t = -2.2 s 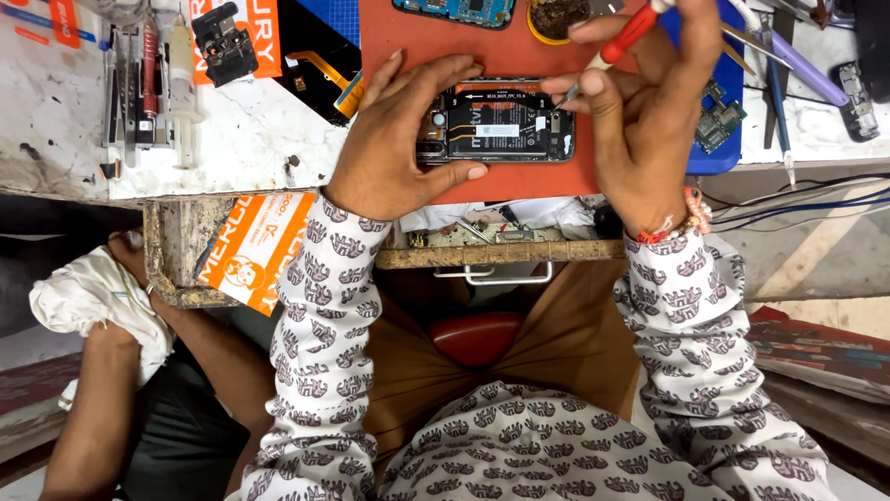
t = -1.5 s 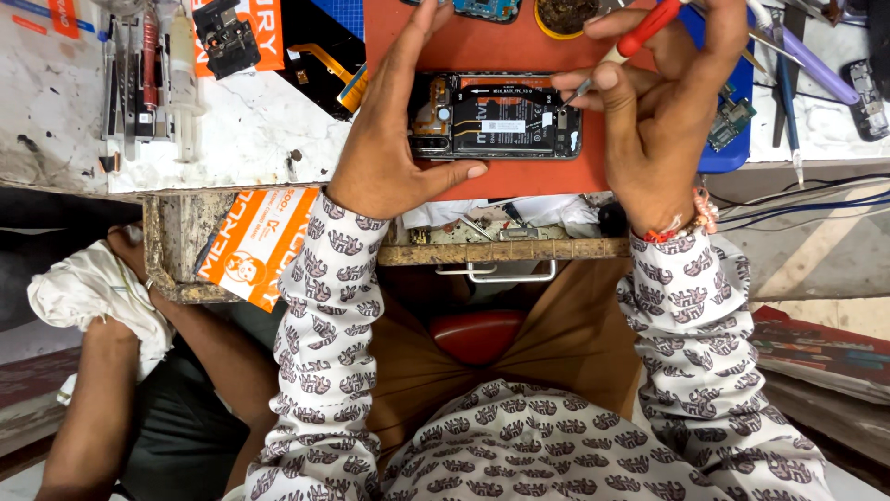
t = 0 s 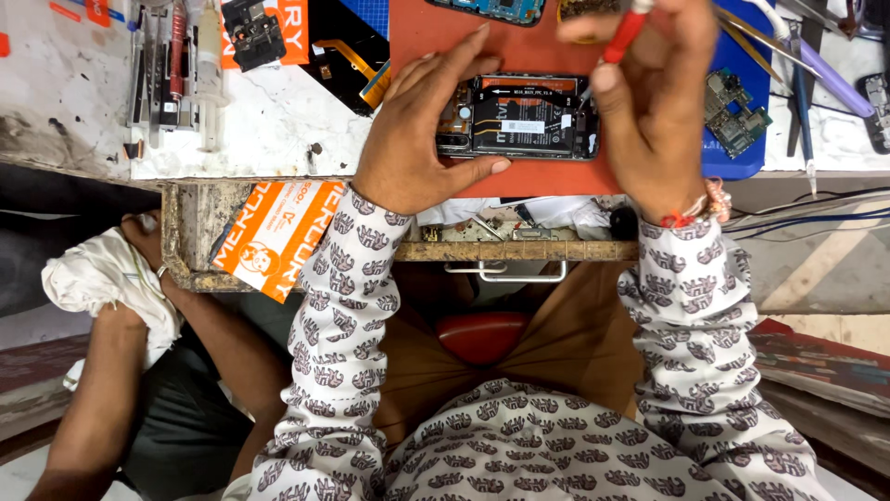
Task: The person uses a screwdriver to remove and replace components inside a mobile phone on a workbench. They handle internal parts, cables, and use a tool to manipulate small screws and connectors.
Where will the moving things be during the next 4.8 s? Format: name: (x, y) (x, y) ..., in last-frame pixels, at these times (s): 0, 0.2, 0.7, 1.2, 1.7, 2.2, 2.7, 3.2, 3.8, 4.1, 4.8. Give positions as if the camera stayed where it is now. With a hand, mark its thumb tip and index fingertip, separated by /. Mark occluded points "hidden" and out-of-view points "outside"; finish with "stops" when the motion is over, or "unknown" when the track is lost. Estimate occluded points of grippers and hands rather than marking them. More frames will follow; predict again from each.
red and white screwdriver: (622, 39) (621, 44) (610, 48) (618, 46) (604, 29) (615, 21) (620, 22) (604, 28) (618, 35) (637, 17) outside
left hand: (503, 171)/(477, 26) (503, 170)/(476, 28) (503, 166)/(478, 33) (532, 167)/(513, 68) (562, 153)/(545, 63) (564, 154)/(545, 65) (573, 150)/(551, 57) (572, 151)/(551, 49) (570, 151)/(549, 49) (574, 148)/(549, 58) (548, 91)/(547, 75)
right hand: (586, 77)/(640, 18) (577, 77)/(642, 15) (590, 70)/(636, 11) (585, 67)/outside (575, 70)/outside (569, 68)/outside (581, 67)/outside (575, 65)/outside (575, 62)/outside (591, 58)/outside (641, 28)/outside

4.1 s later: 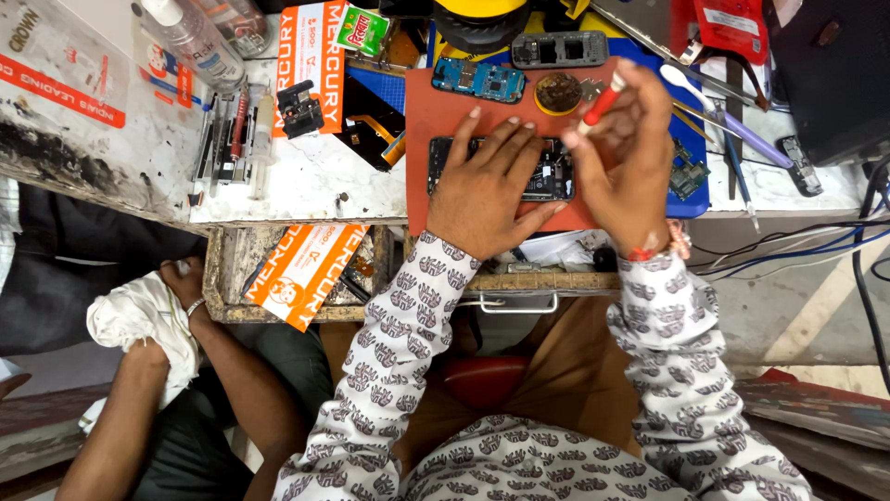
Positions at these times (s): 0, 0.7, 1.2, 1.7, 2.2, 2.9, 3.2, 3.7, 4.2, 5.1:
red and white screwdriver: (599, 107) (655, 85) (623, 82) (608, 94) (593, 101) (607, 80) (591, 82) (597, 91) (602, 95) (606, 83)
left hand: (561, 201)/(538, 134) (538, 158)/(537, 147) (532, 176)/(536, 171) (536, 177)/(538, 167) (535, 185)/(534, 177) (540, 174)/(535, 166) (540, 175)/(533, 165) (542, 173)/(532, 165) (543, 175)/(534, 167) (541, 174)/(540, 163)
right hand: (569, 135)/(625, 65) (607, 113)/(703, 56) (591, 110)/(663, 50) (574, 112)/(635, 58) (571, 125)/(605, 62) (577, 115)/(625, 55) (566, 116)/(607, 55) (574, 115)/(618, 50) (567, 123)/(621, 58) (576, 114)/(628, 53)

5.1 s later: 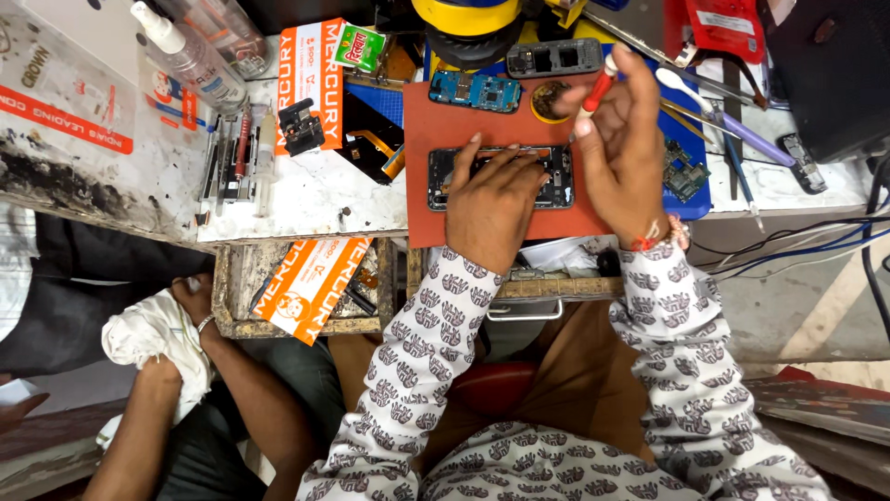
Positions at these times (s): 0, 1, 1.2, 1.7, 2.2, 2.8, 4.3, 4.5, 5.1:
red and white screwdriver: (597, 92) (623, 90) (607, 93) (608, 92) (596, 111) (606, 97) (604, 104) (613, 100) (639, 95)
left hand: (538, 181)/(537, 171) (541, 169)/(539, 163) (541, 171)/(541, 164) (544, 167)/(539, 162) (545, 174)/(548, 165) (548, 172)/(549, 166) (553, 173)/(546, 169) stops
right hand: (569, 123)/(617, 63) (583, 121)/(658, 60) (580, 122)/(644, 60) (577, 120)/(639, 60) (575, 130)/(621, 75) (582, 121)/(631, 59) (577, 133)/(623, 63) (589, 121)/(639, 57) (608, 123)/(683, 65)

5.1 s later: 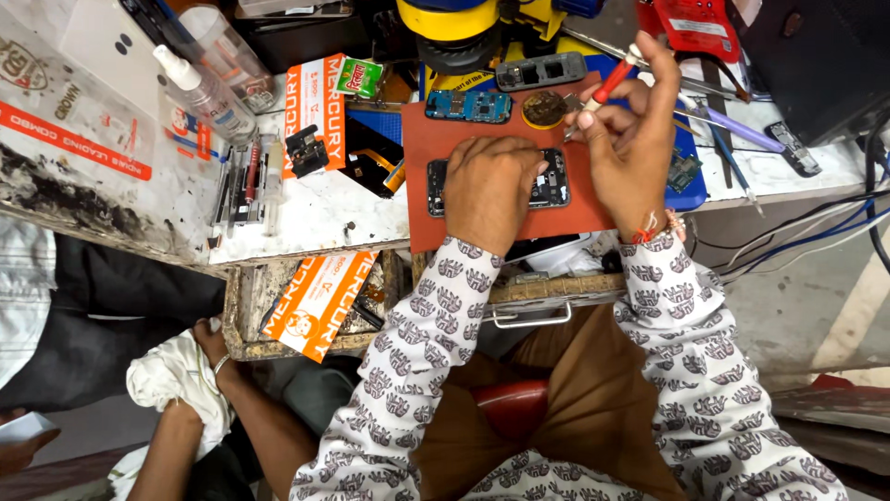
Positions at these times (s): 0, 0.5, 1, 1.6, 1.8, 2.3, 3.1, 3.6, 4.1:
red and white screwdriver: (609, 84) (606, 86) (598, 88) (601, 92) (579, 112) (575, 106) (597, 102) (597, 114) (626, 115)
left hand: (541, 165)/(536, 161) (539, 165)/(536, 161) (540, 165)/(537, 160) (525, 172)/(526, 163) (517, 172)/(517, 165) (522, 181)/(527, 155) (525, 177)/(518, 168) (529, 184)/(524, 171) (544, 219)/(537, 211)
right hand: (585, 115)/(645, 50) (577, 115)/(637, 53) (574, 117)/(633, 55) (577, 122)/(633, 58) (560, 137)/(602, 79) (558, 140)/(592, 77) (576, 128)/(634, 70) (569, 144)/(628, 80) (593, 132)/(663, 88)

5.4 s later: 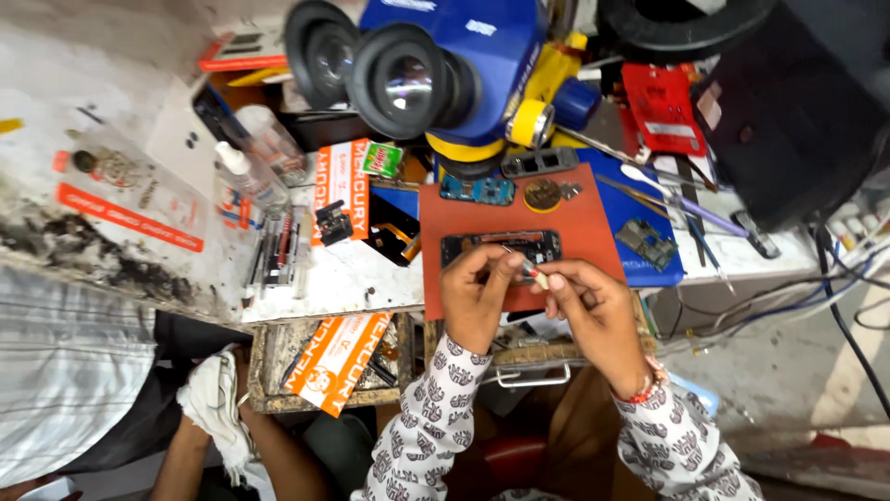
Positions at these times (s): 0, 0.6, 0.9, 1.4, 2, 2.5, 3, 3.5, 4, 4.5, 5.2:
red and white screwdriver: (540, 278) (600, 171) (604, 194) (604, 194) (604, 194) (604, 194) (617, 178) (560, 231) (606, 220) (617, 221) (628, 223)
yellow-handled metal tweezers: hidden hidden (628, 177) (658, 177) (627, 239) (643, 173) (633, 174) (586, 224) (635, 217) (650, 221) (663, 228)
blue circuit board: (477, 189) (477, 189) (477, 189) (477, 189) (477, 189) (477, 189) (477, 189) (477, 189) (490, 182) (480, 174) (555, 147)
left hand: (518, 254)/(517, 254) (514, 273)/(458, 202) (514, 277)/(461, 206) (502, 286)/(461, 210) (516, 275)/(509, 260) (506, 248)/(502, 236) (489, 202)/(478, 194) (531, 205)/(527, 199) (484, 198)/(489, 153) (497, 177)/(504, 138) (548, 164)/(540, 147)
right hand: (553, 279)/(540, 269) (606, 187)/(599, 161) (638, 186)/(643, 165) (697, 204)/(695, 197) (603, 260)/(614, 235) (632, 196)/(647, 204) (619, 198)/(639, 201) (563, 243)/(586, 235) (607, 232)/(633, 234) (624, 238)/(648, 238) (636, 240)/(656, 243)

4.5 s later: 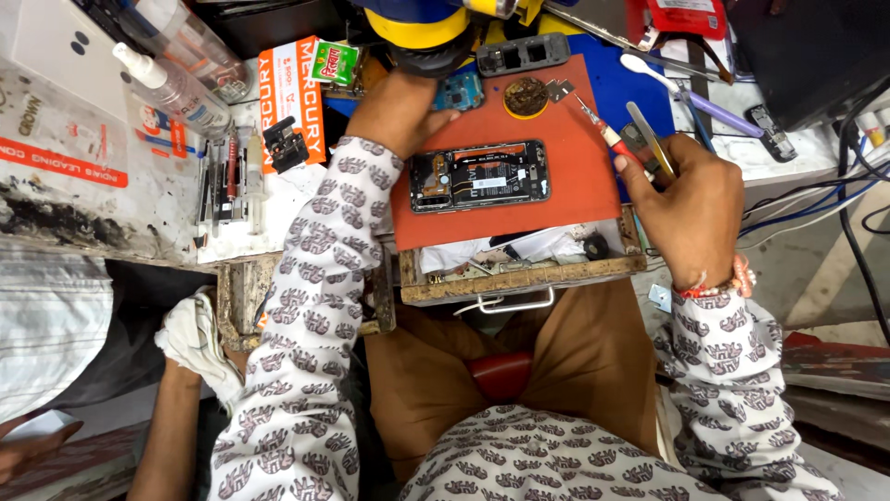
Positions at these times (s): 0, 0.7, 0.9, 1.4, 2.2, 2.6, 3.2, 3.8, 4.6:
red and white screwdriver: (613, 141) (625, 142) (632, 136) (628, 142) (593, 145) (574, 144) (549, 158) stops
yellow-handled metal tweezers: (651, 139) (665, 146) (672, 140) (669, 148) (629, 145) (603, 137) (623, 148) (604, 76) (597, 108)
blue circuit board: (456, 92) (543, 50) (500, 68) stops
round yellow flux tin: (526, 97) (526, 97) (522, 97) (511, 97) (493, 97) (456, 105) (423, 122) stops
left hand: (479, 97)/(485, 48) (536, 78)/(527, 57) (562, 109)/(547, 80) (563, 92)/(555, 52) (502, 126)/(465, 93) (470, 127)/(444, 97) (480, 236)/(448, 152) (517, 217)/(533, 184) (522, 230)/(489, 130)
right hand: (620, 161)/(647, 160) (634, 163)/(656, 165) (637, 160)/(660, 163) (637, 165)/(659, 166) (602, 164)/(631, 161) (581, 158)/(610, 152) (609, 161)/(606, 182) (625, 120)/(613, 96) (557, 191)/(554, 164)

